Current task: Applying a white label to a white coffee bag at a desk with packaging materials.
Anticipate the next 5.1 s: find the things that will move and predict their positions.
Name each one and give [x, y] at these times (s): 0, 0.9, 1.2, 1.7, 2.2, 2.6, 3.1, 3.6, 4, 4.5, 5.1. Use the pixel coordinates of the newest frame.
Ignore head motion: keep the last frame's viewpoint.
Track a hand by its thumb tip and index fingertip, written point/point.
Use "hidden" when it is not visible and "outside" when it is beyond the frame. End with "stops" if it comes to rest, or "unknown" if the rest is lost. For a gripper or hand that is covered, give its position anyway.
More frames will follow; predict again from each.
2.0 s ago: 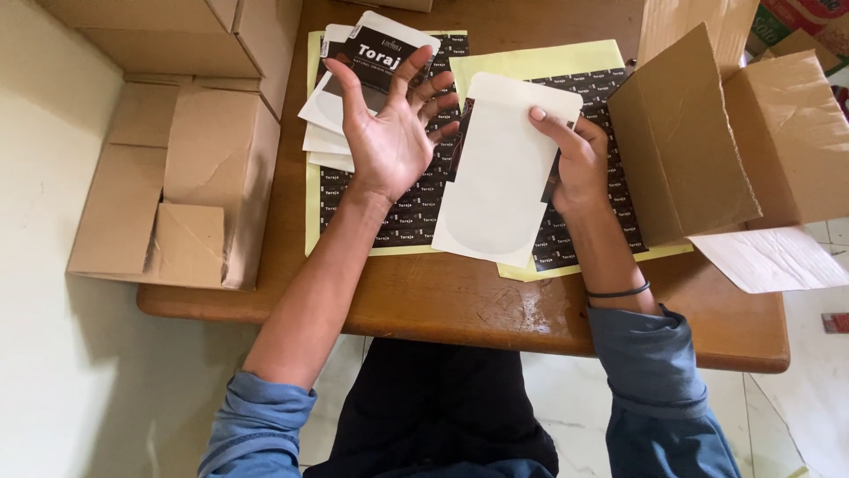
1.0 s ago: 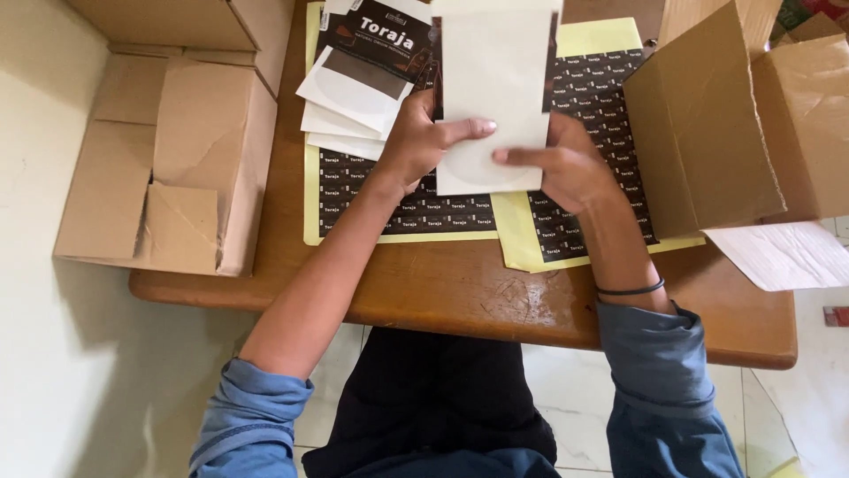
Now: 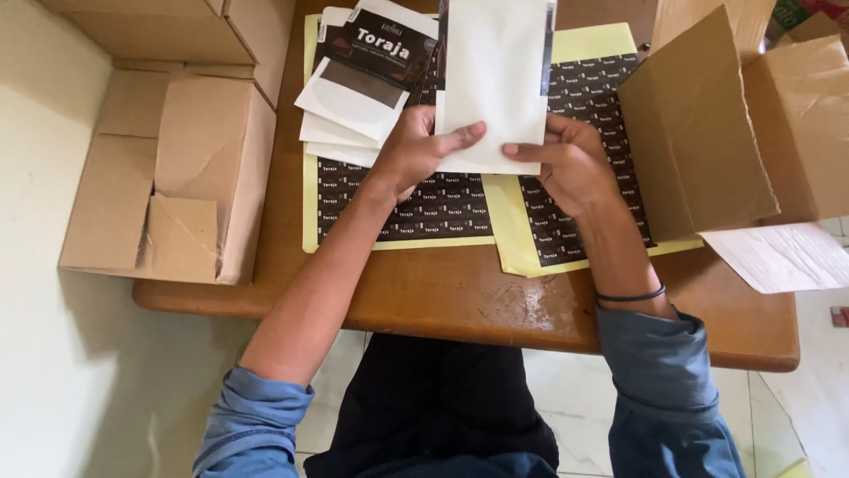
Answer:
white coffee pouch with dark label: [494, 80] [496, 101] [498, 105] [503, 122] [501, 139] [497, 148] [495, 166] [492, 185] [498, 195] [495, 192] [498, 181]
left hand: [480, 133]/[467, 130] [491, 152]/[482, 129] [486, 141]/[482, 132] [494, 135]/[484, 132] [501, 141]/[484, 133] [515, 147]/[480, 130] [500, 141]/[478, 133] [485, 111]/[476, 125] [502, 121]/[491, 129] [489, 124]/[478, 123] [482, 114]/[470, 118]
right hand: [509, 148]/[510, 113] [505, 147]/[509, 113] [518, 131]/[516, 111] [511, 137]/[514, 125] [506, 141]/[512, 127] [507, 141]/[515, 130] [507, 129]/[513, 121] [499, 138]/[506, 129] [510, 125]/[515, 132] [510, 123]/[514, 129] [522, 115]/[525, 117]

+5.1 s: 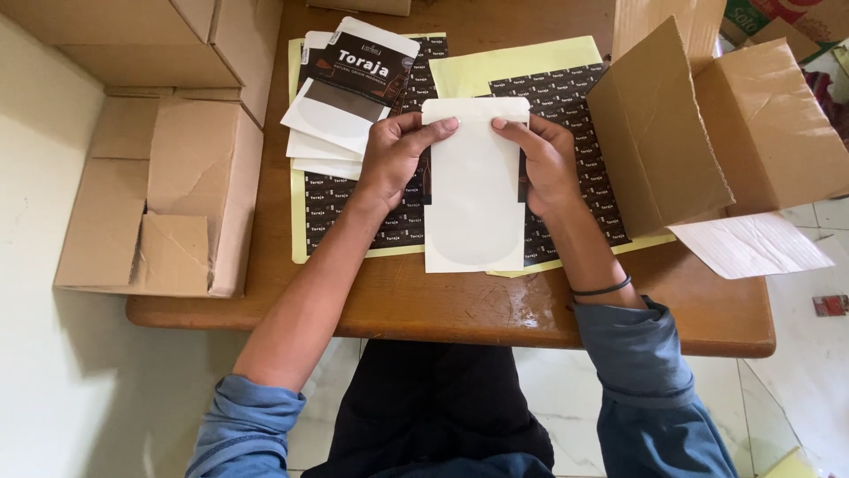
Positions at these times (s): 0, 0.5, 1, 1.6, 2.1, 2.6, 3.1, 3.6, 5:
white coffee pouch with dark label: [475, 185] [473, 183] [465, 183] [460, 180] [458, 176] [464, 175] [467, 173] [467, 179] [469, 148]
left hand: [455, 122]/[445, 126] [451, 107]/[436, 147] [441, 114]/[427, 141] [435, 104]/[419, 127] [422, 101]/[422, 137] [432, 100]/[430, 120] [438, 103]/[436, 123] [475, 117]/[459, 139] [476, 123]/[454, 129]
right hand: [492, 121]/[496, 123] [499, 115]/[497, 123] [509, 115]/[500, 136] [506, 114]/[505, 122] [506, 109]/[505, 118] [513, 119]/[524, 94] [516, 120]/[528, 93] [497, 128]/[514, 96] [471, 140]/[487, 112]

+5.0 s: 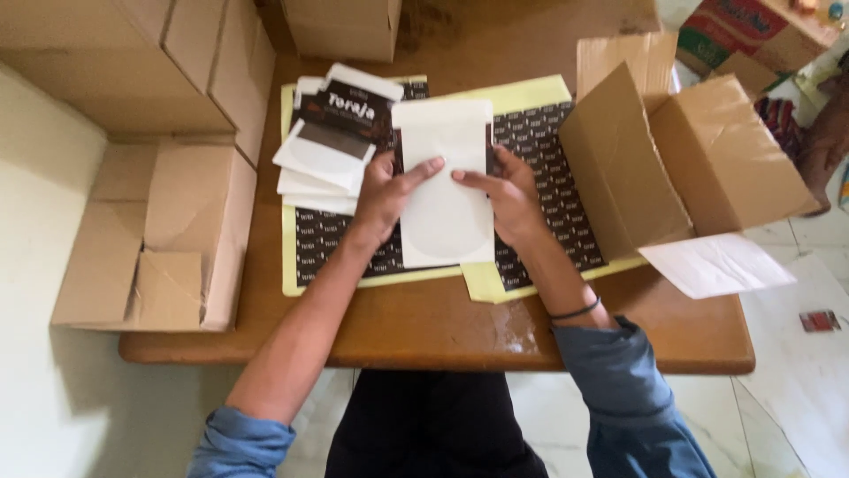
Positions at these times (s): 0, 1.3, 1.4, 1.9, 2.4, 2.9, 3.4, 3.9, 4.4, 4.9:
white coffee pouch with dark label: [446, 183] [455, 146] [447, 137] [449, 125] [446, 115] [455, 112] [455, 111] [456, 151] [442, 174] [438, 203]
left hand: [450, 162]/[431, 167] [452, 174]/[440, 178] [444, 166]/[435, 172] [448, 178]/[436, 179] [442, 178]/[429, 173] [453, 182]/[443, 168] [402, 141]/[414, 138] [404, 149]/[400, 158] [404, 152]/[399, 154] [412, 159]/[409, 169]
right hand: [447, 176]/[462, 150] [453, 172]/[467, 149] [448, 181]/[459, 152] [450, 185]/[459, 153] [458, 178]/[467, 151] [454, 184]/[462, 152] [464, 170]/[460, 152] [507, 134]/[497, 135] [503, 134]/[489, 133] [482, 167]/[483, 151]

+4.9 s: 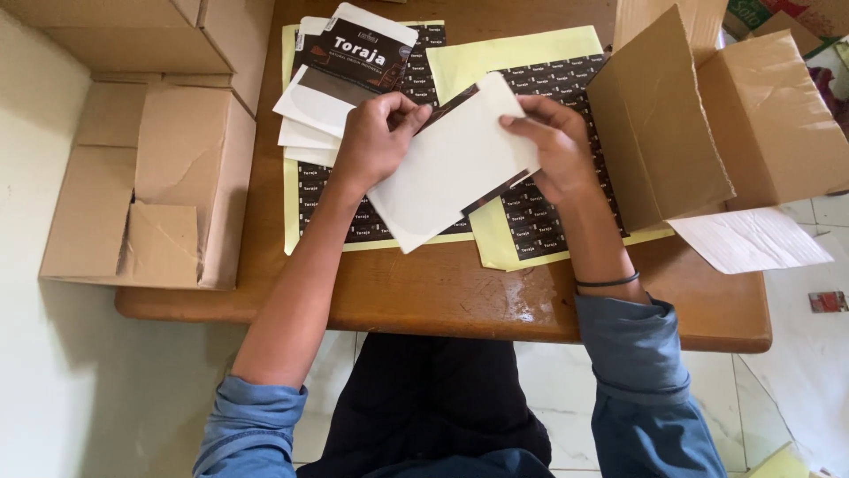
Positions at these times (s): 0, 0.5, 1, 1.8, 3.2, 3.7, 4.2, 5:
white coffee pouch with dark label: [454, 162] [440, 183] [426, 193] [428, 197] [433, 189] [437, 190] [432, 191] [440, 188]
left hand: [428, 110]/[424, 123] [434, 125]/[427, 136] [452, 128]/[438, 141] [467, 136]/[451, 144] [460, 126]/[439, 133] [467, 130]/[446, 135] [468, 130]/[448, 136] [454, 123]/[434, 126]
right hand: [505, 122]/[506, 104] [489, 132]/[492, 114] [481, 138]/[478, 132] [474, 140]/[469, 139] [472, 142]/[471, 138] [474, 142]/[473, 137] [475, 136]/[471, 137] [484, 137]/[481, 136]

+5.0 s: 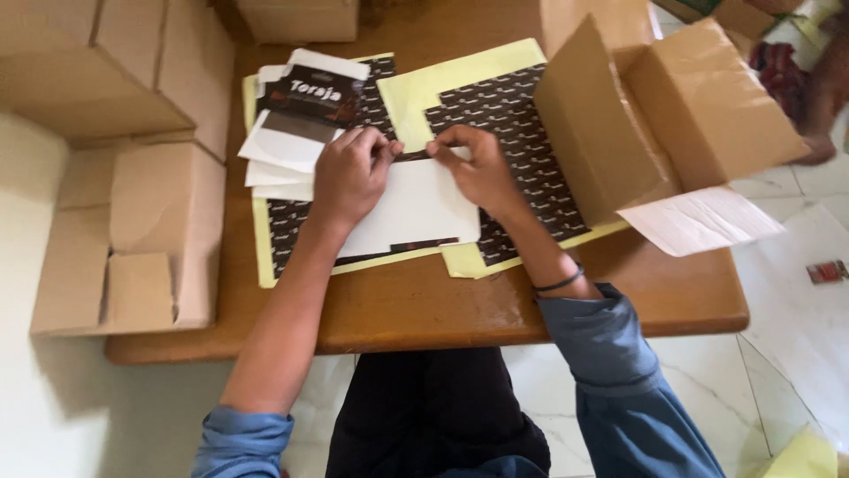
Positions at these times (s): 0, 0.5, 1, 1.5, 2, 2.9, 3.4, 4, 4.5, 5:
white coffee pouch with dark label: [397, 206] [392, 199] [394, 194] [394, 197] [384, 199] [358, 204] [362, 205] [416, 194] [433, 202] [418, 196]
left hand: [400, 144]/[384, 150] [388, 139]/[374, 148] [388, 133]/[379, 139] [397, 137]/[381, 142] [400, 138]/[385, 144] [410, 134]/[396, 144] [409, 134]/[395, 142] [391, 126]/[369, 131] [396, 123]/[393, 133] [381, 113]/[382, 126]
right hand: [431, 154]/[428, 153] [427, 140]/[429, 146] [433, 137]/[436, 143] [438, 130]/[437, 139] [437, 135]/[434, 145] [424, 146]/[426, 162] [420, 153]/[424, 170] [426, 138]/[432, 140] [451, 126]/[452, 145] [446, 124]/[451, 154]

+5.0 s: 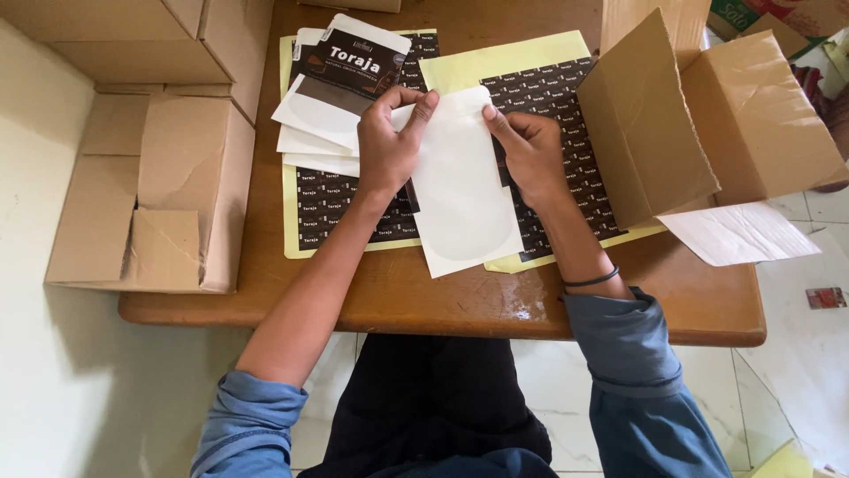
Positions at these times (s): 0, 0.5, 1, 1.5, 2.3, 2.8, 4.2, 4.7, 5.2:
white coffee pouch with dark label: [456, 181] [453, 172] [444, 161] [432, 153] [433, 147] [436, 128] [446, 106] [444, 103] [464, 84]
left hand: [435, 90]/[430, 104] [421, 84]/[419, 104] [404, 77]/[404, 91] [389, 70]/[391, 87] [382, 68]/[384, 85] [389, 64]/[386, 96] [446, 118]/[430, 106] [445, 120]/[428, 105] [382, 89]/[356, 61]
right hand: [493, 110]/[494, 141] [487, 108]/[515, 155] [472, 125]/[509, 163] [466, 136]/[502, 167] [469, 132]/[477, 158] [482, 124]/[482, 136] [491, 114]/[494, 112] [476, 128]/[478, 125] [491, 120]/[503, 122]

